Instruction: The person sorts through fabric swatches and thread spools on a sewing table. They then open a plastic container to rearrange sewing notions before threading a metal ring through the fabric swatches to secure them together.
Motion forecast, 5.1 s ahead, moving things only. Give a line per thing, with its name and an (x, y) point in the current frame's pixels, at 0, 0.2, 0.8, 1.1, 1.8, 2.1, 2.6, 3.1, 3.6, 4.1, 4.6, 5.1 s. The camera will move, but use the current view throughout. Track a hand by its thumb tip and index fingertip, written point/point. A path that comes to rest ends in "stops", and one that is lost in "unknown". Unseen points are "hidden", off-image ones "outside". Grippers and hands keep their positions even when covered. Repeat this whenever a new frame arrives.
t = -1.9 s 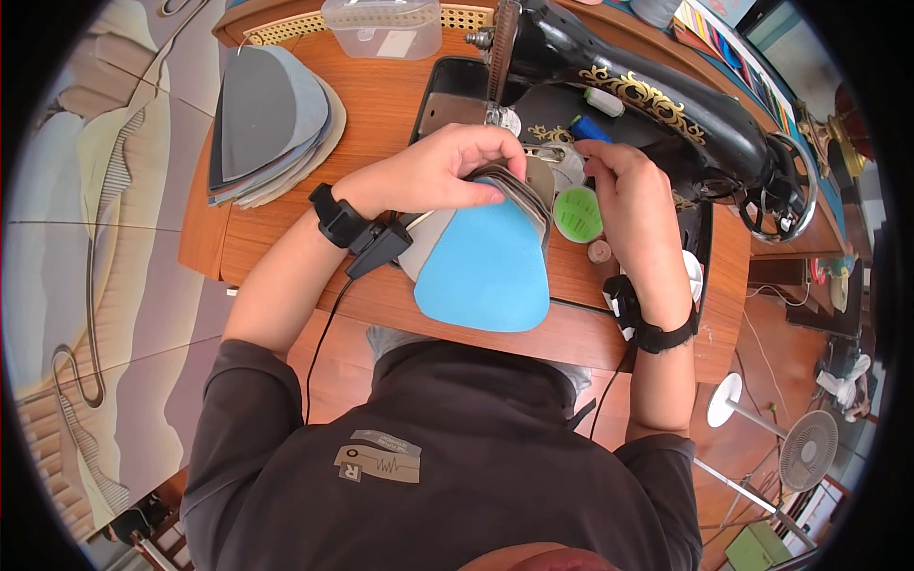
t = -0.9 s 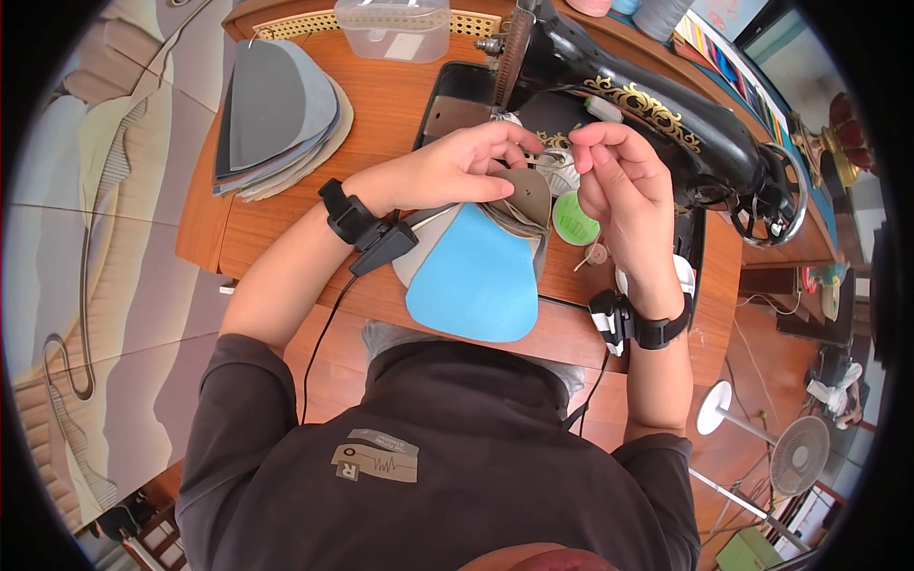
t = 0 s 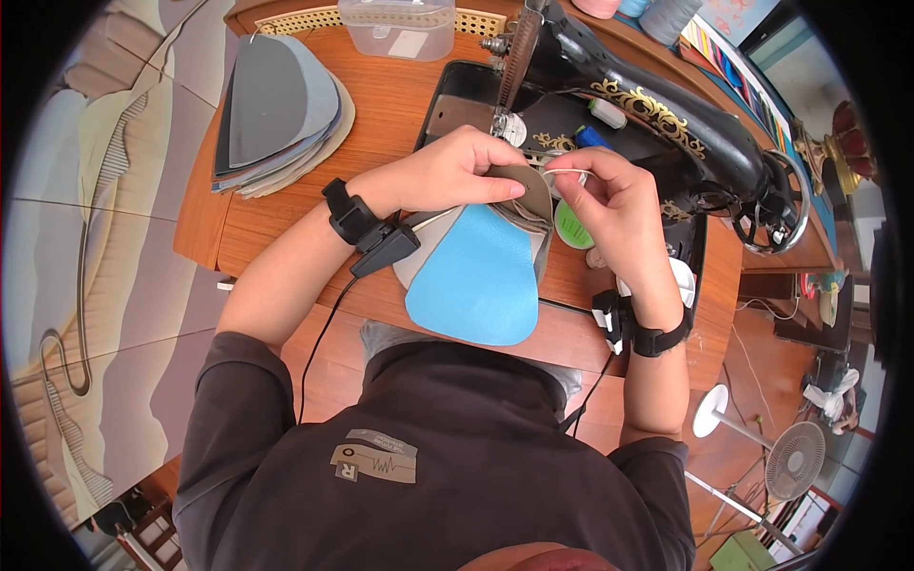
thin metal wire ring: (568, 171) (574, 176) (578, 162) (568, 169) (540, 176) (541, 178) (546, 176) (548, 169) (559, 175) (541, 177) stops
left hand: (520, 196)/(532, 192) (522, 196)/(534, 194) (518, 207)/(531, 199) (517, 205)/(530, 198) (517, 193)/(526, 165) (509, 201)/(507, 178) (513, 184)/(525, 172) (513, 169)/(514, 166) (513, 168)/(515, 162) (518, 186)/(516, 173) stops
right hand: (555, 181)/(550, 168) (551, 181)/(544, 170) (569, 160)/(558, 163) (556, 173)/(545, 171) (542, 178)/(535, 165) (549, 175)/(546, 166) (547, 183)/(548, 174) (551, 184)/(544, 175) (536, 190)/(538, 175) (537, 195)/(535, 186) (537, 193)/(542, 192) (535, 189)/(545, 192)

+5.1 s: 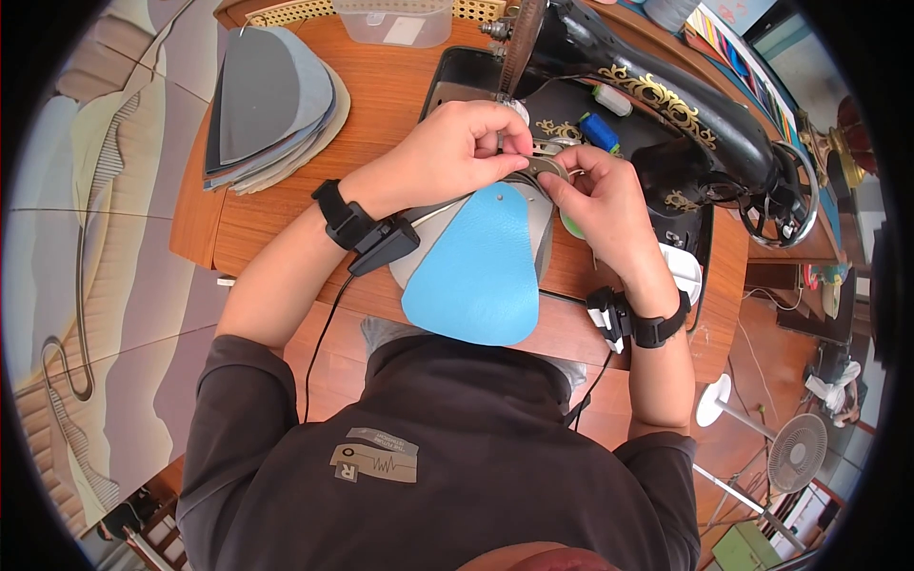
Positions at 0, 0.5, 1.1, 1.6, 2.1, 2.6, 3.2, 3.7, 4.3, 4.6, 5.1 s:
thin metal wire ring: (546, 160) (546, 164) (550, 169) (553, 177) (546, 176) (533, 180) (538, 170) (541, 168) (532, 178) (534, 174) (533, 192)
left hand: (518, 170)/(518, 160) (511, 166)/(511, 160) (514, 166)/(527, 157) (512, 177)/(522, 169) (511, 175)/(520, 169) (505, 178)/(519, 167) (520, 169)/(525, 162) (522, 165)/(525, 152) (515, 179)/(520, 174) (519, 175)/(523, 169) (507, 191)/(523, 170)
right hand: (539, 179)/(549, 182) (542, 173)/(549, 172) (539, 180)/(533, 170) (532, 184)/(533, 168) (531, 184)/(542, 174) (536, 185)/(534, 173) (544, 174)/(533, 173) (539, 186)/(530, 183) stops

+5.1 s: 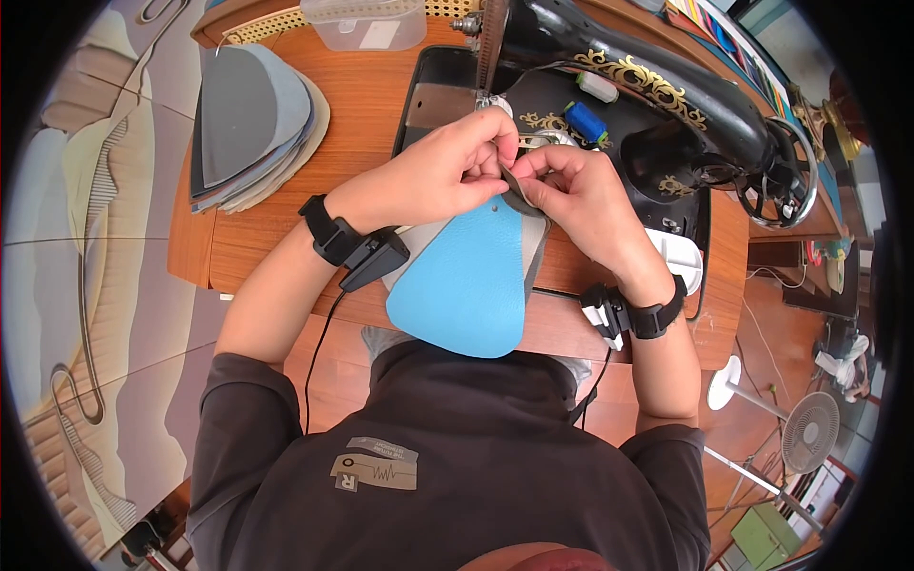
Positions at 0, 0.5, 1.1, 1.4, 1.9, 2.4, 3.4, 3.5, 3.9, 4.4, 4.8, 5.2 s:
thin metal wire ring: (520, 188) (523, 187) (527, 183) (522, 183) (526, 168) (522, 176) (521, 170) (521, 166) (531, 148) (542, 162) (549, 163) (547, 156)
left hand: (493, 190)/(506, 167) (496, 189)/(503, 177) (498, 193)/(502, 183) (497, 190)/(500, 179) (502, 184)/(501, 175) (505, 189)/(504, 175) (508, 169)/(507, 166) (511, 167)/(511, 164) (501, 187)/(508, 168) (500, 185)/(517, 162) (507, 183)/(516, 168) (521, 173)/(514, 165)
right hand: (519, 182)/(513, 177) (521, 182)/(520, 174) (526, 179)/(526, 170) (528, 183)/(522, 176) (533, 175)/(521, 162) (531, 176)/(523, 167) (516, 184)/(525, 177) (520, 178)/(523, 173) (530, 157)/(523, 156) (550, 141)/(547, 138) (560, 136)/(557, 133) (566, 138)/(561, 130)

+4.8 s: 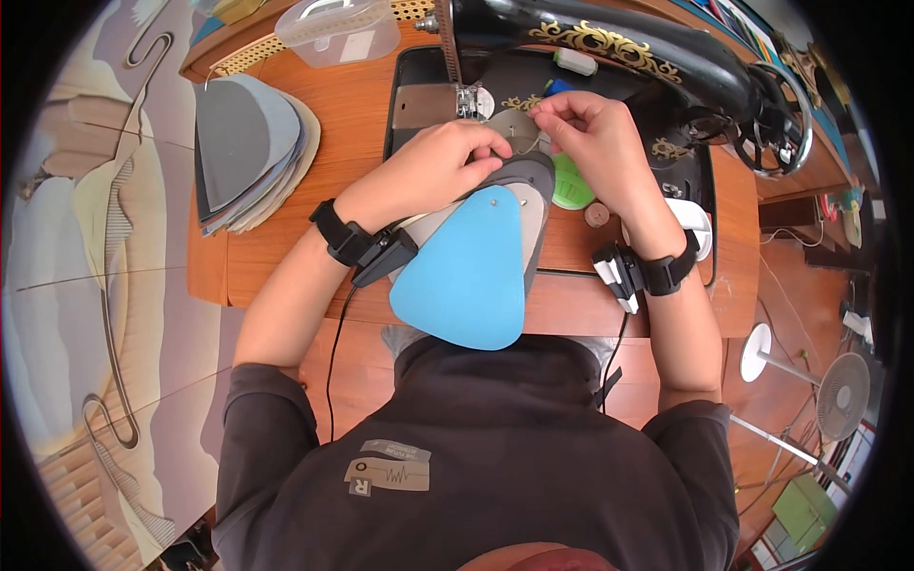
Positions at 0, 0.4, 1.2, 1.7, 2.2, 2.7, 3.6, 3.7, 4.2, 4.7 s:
thin metal wire ring: (533, 143) (531, 136) (516, 124) (511, 116) (523, 131) (515, 133) (510, 140) stops
left hand: (495, 169)/(503, 153) (508, 157)/(501, 150) (478, 147)/(482, 145) (478, 144)/(477, 140) (491, 154)/(498, 157) (505, 142)/(499, 135) (502, 143)/(502, 140) (501, 147)/(501, 145) (503, 141)/(512, 144) (504, 148)/(500, 135)
right hand: (539, 114)/(536, 113) (546, 115)/(541, 109) (538, 120)/(528, 116) (528, 126)/(521, 131) (525, 132)/(523, 137) (519, 137)/(515, 139) (525, 139)/(511, 133) (529, 144)/(512, 132) (537, 144)/(519, 130) (530, 146)/(517, 134)

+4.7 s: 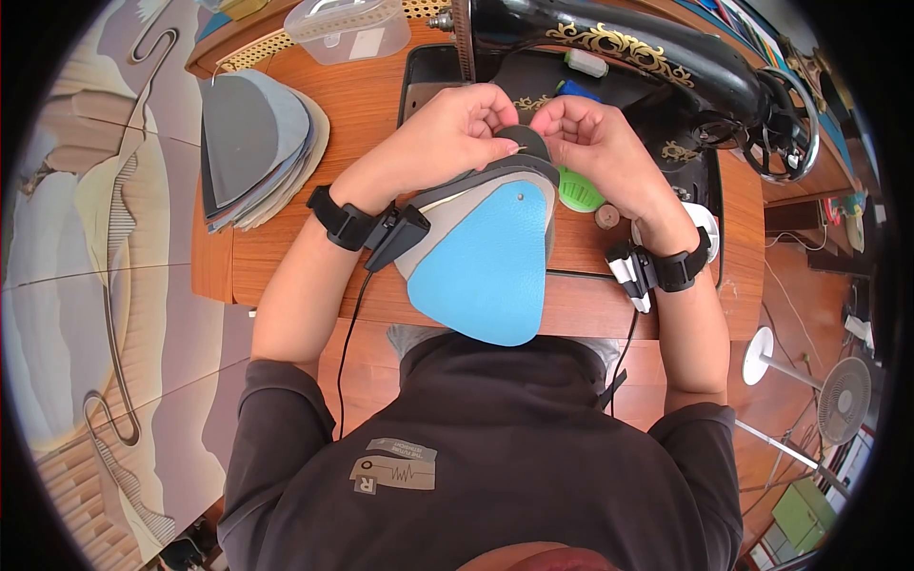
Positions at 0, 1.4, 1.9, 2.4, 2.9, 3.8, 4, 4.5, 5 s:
thin metal wire ring: (524, 146) (521, 164) (523, 154) (522, 148) (524, 139) (527, 136) (528, 140) (531, 152) (526, 163)
left hand: (517, 148)/(513, 135) (512, 168)/(505, 158) (499, 167)/(496, 160) (500, 147)/(504, 143) (499, 148)/(509, 146) (505, 150)/(508, 149) (509, 151)/(512, 148) (499, 169)/(509, 162) (493, 166)/(503, 165)
right hand: (542, 147)/(530, 134) (530, 166)/(524, 156) (544, 159)/(542, 150) (545, 155)/(539, 142) (544, 156)/(539, 144) (540, 151)/(535, 146) (538, 155)/(531, 149) (544, 150)/(538, 144) (541, 161)/(533, 151)

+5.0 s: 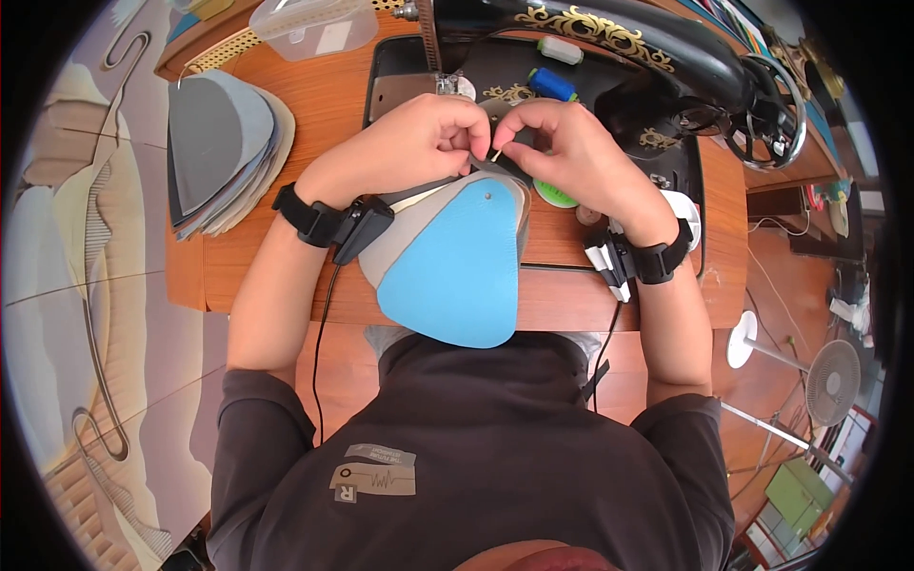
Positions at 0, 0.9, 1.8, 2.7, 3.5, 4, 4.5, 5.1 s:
fabric swatch stack with light blue top: (451, 251) (449, 248) (450, 244) (457, 242) (458, 240) (464, 221) stops
thin metal wire ring: (497, 154) (491, 157) (488, 136) (502, 145) (499, 137) (497, 125) (517, 115) (509, 121)
left hand: (463, 158)/(472, 157) (480, 154)/(462, 154) (465, 132)/(465, 131) (471, 156)/(476, 151) (481, 138)/(481, 138) (479, 131)/(473, 134) (482, 136)/(483, 124) (477, 146)/(474, 139)
right hand: (512, 152)/(504, 141) (507, 150)/(500, 146) (518, 116)/(515, 121) (544, 110)/(545, 91) (539, 120)/(539, 120) (512, 136)/(507, 126) (525, 112)/(527, 108) (521, 131)/(521, 129)

